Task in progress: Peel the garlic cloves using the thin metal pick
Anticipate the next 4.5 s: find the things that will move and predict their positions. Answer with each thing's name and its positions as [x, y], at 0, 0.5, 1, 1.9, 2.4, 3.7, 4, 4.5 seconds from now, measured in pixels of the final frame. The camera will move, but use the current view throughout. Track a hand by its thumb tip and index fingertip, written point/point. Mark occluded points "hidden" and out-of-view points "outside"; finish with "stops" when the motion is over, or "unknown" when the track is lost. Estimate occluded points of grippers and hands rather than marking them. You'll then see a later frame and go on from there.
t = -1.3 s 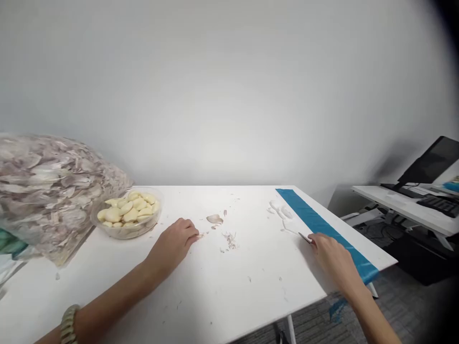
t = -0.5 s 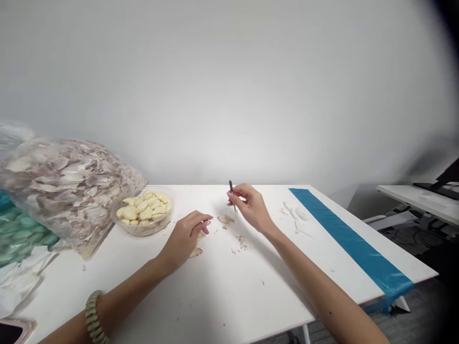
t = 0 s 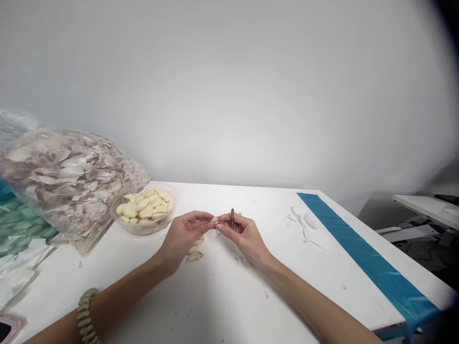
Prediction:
thin metal pick (tweezers): [232, 220] [237, 218] [246, 226] [248, 214] [246, 219] [240, 226] stops
right hand: [218, 225]/[215, 221] [220, 223]/[220, 221] [222, 223]/[221, 218] [238, 208]/[232, 207] [254, 204]/[236, 219] [236, 227]/[229, 223] [237, 227]/[229, 224] [237, 229]/[231, 227]

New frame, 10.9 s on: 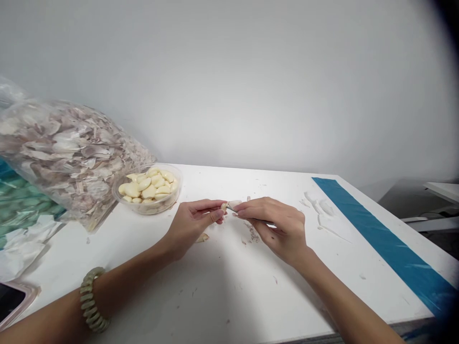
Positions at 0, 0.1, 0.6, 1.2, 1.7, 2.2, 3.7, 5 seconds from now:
thin metal pick (tweezers): [250, 218] [250, 218] [250, 218] [250, 218] [247, 219] [245, 222] [239, 234] [249, 214]
small garlic clove: [224, 206] [224, 206] [224, 206] [223, 206] [221, 204] [219, 202] [215, 198] [220, 204]
left hand: [227, 211]/[228, 204] [227, 210]/[228, 205] [226, 211]/[226, 204] [224, 209]/[224, 203] [222, 207]/[221, 201] [219, 205]/[220, 199] [216, 200]/[216, 195] [223, 207]/[218, 203]
right hand: [252, 213]/[237, 220] [252, 213]/[237, 220] [252, 212]/[239, 220] [251, 213]/[240, 219] [251, 214]/[238, 223] [250, 217]/[236, 226] [241, 228]/[227, 241] [241, 216]/[236, 210]

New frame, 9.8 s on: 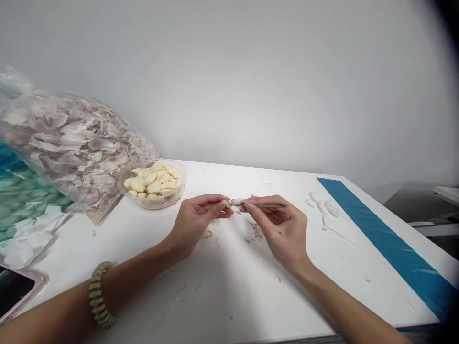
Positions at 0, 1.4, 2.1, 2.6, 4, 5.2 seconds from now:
thin metal pick (tweezers): [257, 205] [259, 200] [255, 202] [248, 208] [252, 198] [257, 207]
small garlic clove: [226, 204] [224, 201] [217, 198] [223, 201] [224, 205] [226, 207]
left hand: [227, 203]/[227, 202] [224, 199]/[227, 197] [217, 193]/[221, 191] [223, 199]/[229, 193] [225, 204]/[227, 202] [231, 207]/[229, 205]
right hand: [249, 206]/[250, 204] [251, 199]/[254, 199] [249, 202]/[249, 200] [245, 210]/[232, 208] [248, 198]/[246, 202] [252, 211]/[248, 204]

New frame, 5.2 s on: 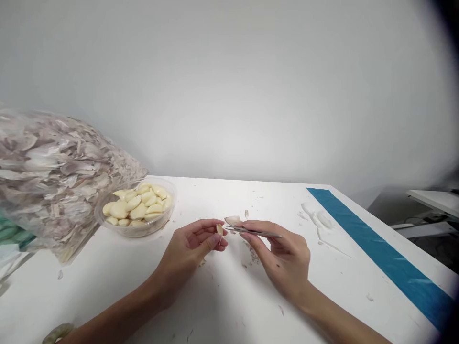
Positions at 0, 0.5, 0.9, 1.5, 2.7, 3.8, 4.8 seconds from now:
thin metal pick (tweezers): [252, 231] [253, 239] [252, 239] [252, 235] [254, 221] [248, 224] [254, 226]
right hand: [247, 236]/[243, 229] [244, 241]/[242, 231] [244, 242]/[243, 232] [244, 237]/[242, 230] [248, 221]/[247, 220] [244, 224]/[243, 224] [248, 231]/[245, 226]

